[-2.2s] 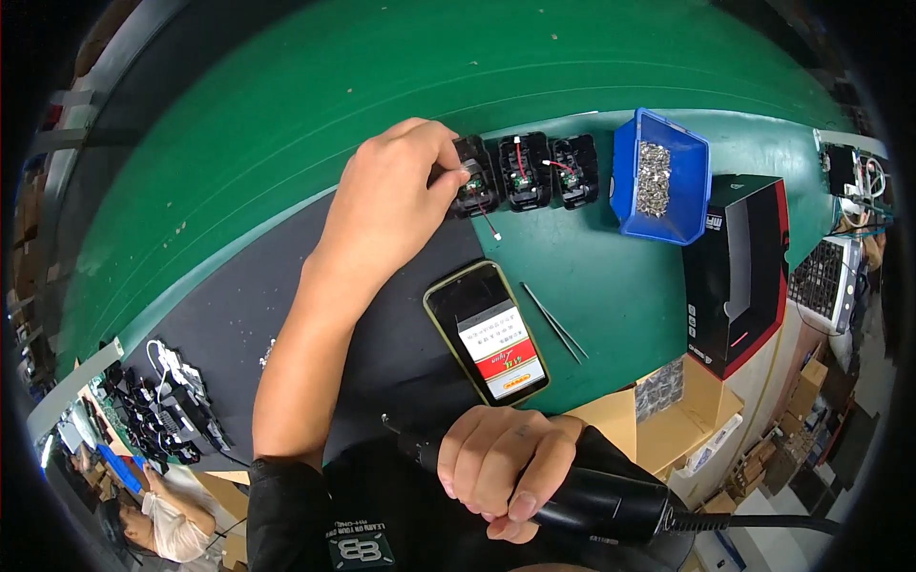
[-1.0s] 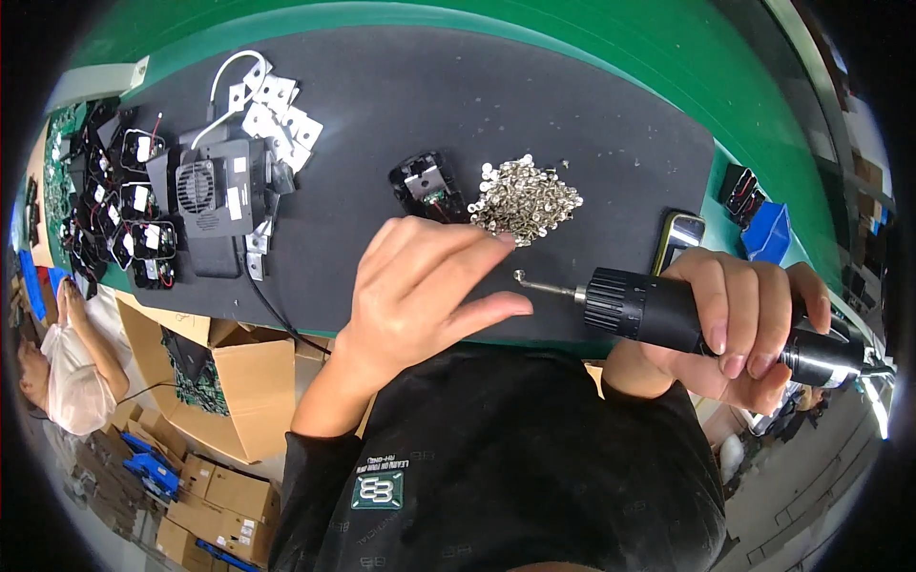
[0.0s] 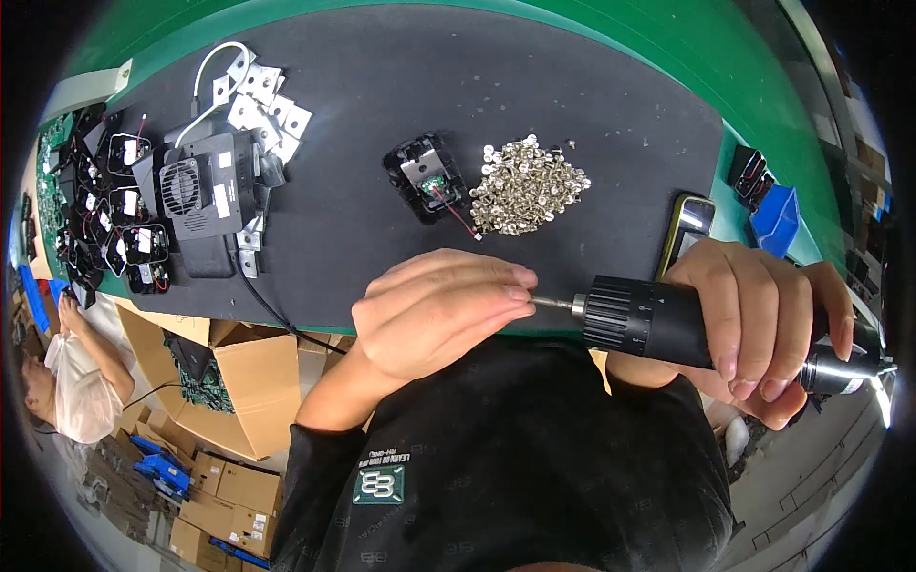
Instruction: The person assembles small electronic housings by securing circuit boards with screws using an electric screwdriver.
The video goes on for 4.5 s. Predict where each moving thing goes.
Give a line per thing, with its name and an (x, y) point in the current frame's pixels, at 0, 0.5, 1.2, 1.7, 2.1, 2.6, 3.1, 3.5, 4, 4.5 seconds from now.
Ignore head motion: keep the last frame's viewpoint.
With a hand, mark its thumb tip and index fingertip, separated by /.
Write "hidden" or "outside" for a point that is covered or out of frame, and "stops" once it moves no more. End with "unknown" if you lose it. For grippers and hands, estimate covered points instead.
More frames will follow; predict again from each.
black electric screwdriver: (701, 327) (674, 255) (601, 171) (586, 182) (764, 266) (727, 190) (765, 350) (755, 382) (749, 354) (720, 341)
black housing with circuit board: (425, 177) (425, 177) (438, 186) (430, 185) (193, 188) (113, 258) hidden hidden hidden hidden
black housing with circuit board: (744, 167) (744, 167) (744, 167) (744, 167) (744, 167) (744, 167) (744, 167) (743, 176) (711, 128) (437, 79)
left hand: (528, 314)/(521, 284) (457, 246)/(414, 137) (456, 231)/(441, 135) (460, 222)/(446, 133) (232, 228)/(157, 184) (135, 218)/(94, 201) (644, 181)/(667, 149) (719, 193)/(743, 162) (676, 164)/(695, 144) (446, 136)/(440, 104)
right hand: (776, 429)/(834, 351) (763, 364)/(830, 254) (660, 256)/(737, 131) (612, 243)/(691, 154) (813, 320)/(863, 244) (745, 191)/(780, 133) (745, 403)/(797, 363) (729, 415)/(758, 390) (726, 399)/(766, 365) (724, 382)/(760, 332)

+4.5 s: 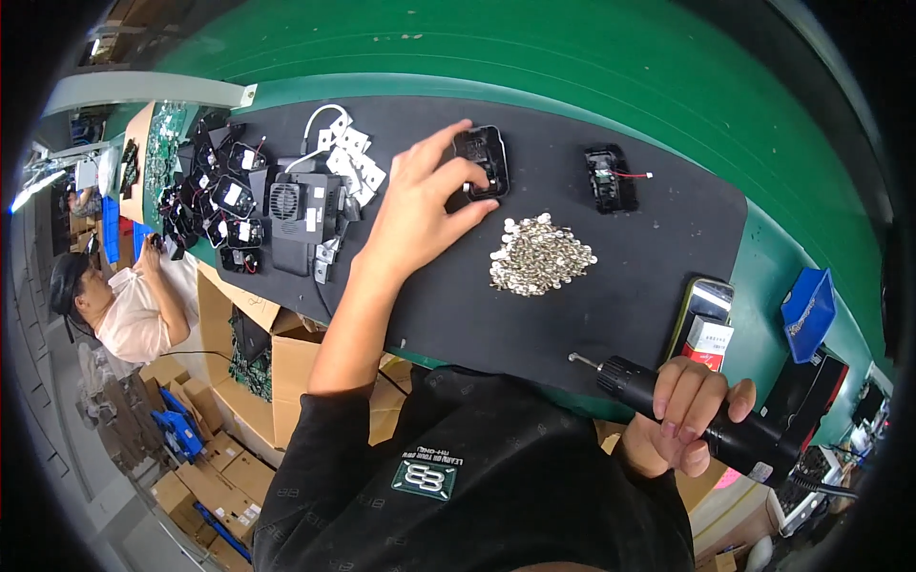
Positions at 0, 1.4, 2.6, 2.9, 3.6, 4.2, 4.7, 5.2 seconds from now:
black electric screwdriver: (690, 415) (693, 390) (604, 397) (598, 393) (597, 340) (515, 264) (504, 258) (605, 326)
black housing with circuit board: (481, 162) (478, 164) (453, 236) (453, 236) (453, 236) (472, 256) (474, 254) (448, 261)
small metal plate with hole: hidden (478, 152) (451, 229) (451, 229) (451, 229) (475, 243) hidden hidden
left hand: (489, 207)/(483, 181) (473, 160)/(466, 134) (494, 331)/(492, 309) (496, 338)/(491, 312) (492, 345)/(460, 257) (482, 284)/(474, 213) (488, 282)/(479, 214) (451, 281)/(435, 201)
right hand: (686, 457)/(737, 412) (675, 435)/(735, 384) (622, 504)/(715, 448) (599, 505)/(671, 458) (617, 454)/(705, 368) (532, 348)/(569, 234) (500, 316)/(536, 266) (636, 400)/(754, 267)

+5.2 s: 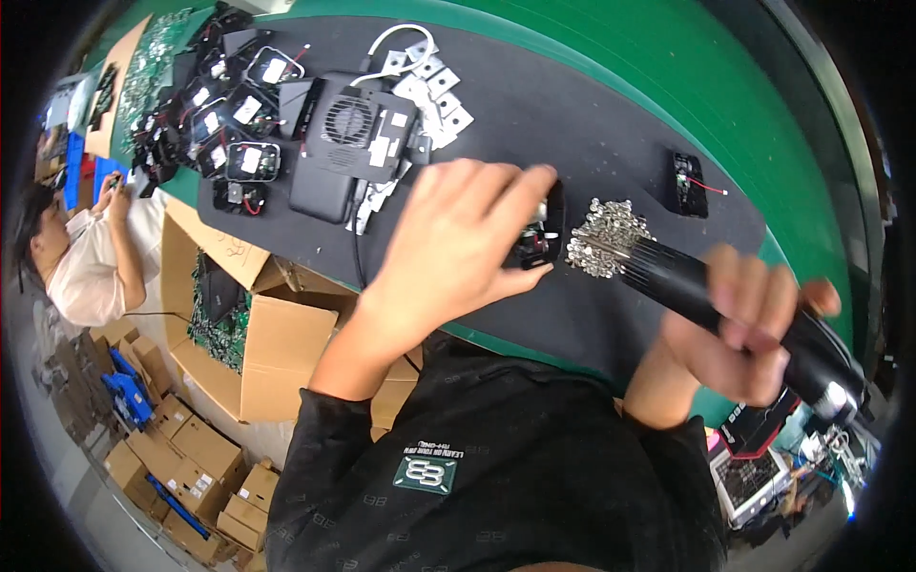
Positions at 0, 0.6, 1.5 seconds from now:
black electric screwdriver: (737, 315) (757, 346) (764, 342)
black housing with circuit board: (534, 229) (235, 81) hidden
left hand: (524, 250)/(541, 162) (255, 74)/(226, 28) (596, 173)/(677, 158)
right hand: (764, 371)/(835, 292) (766, 356)/(809, 324) (773, 372)/(810, 330)

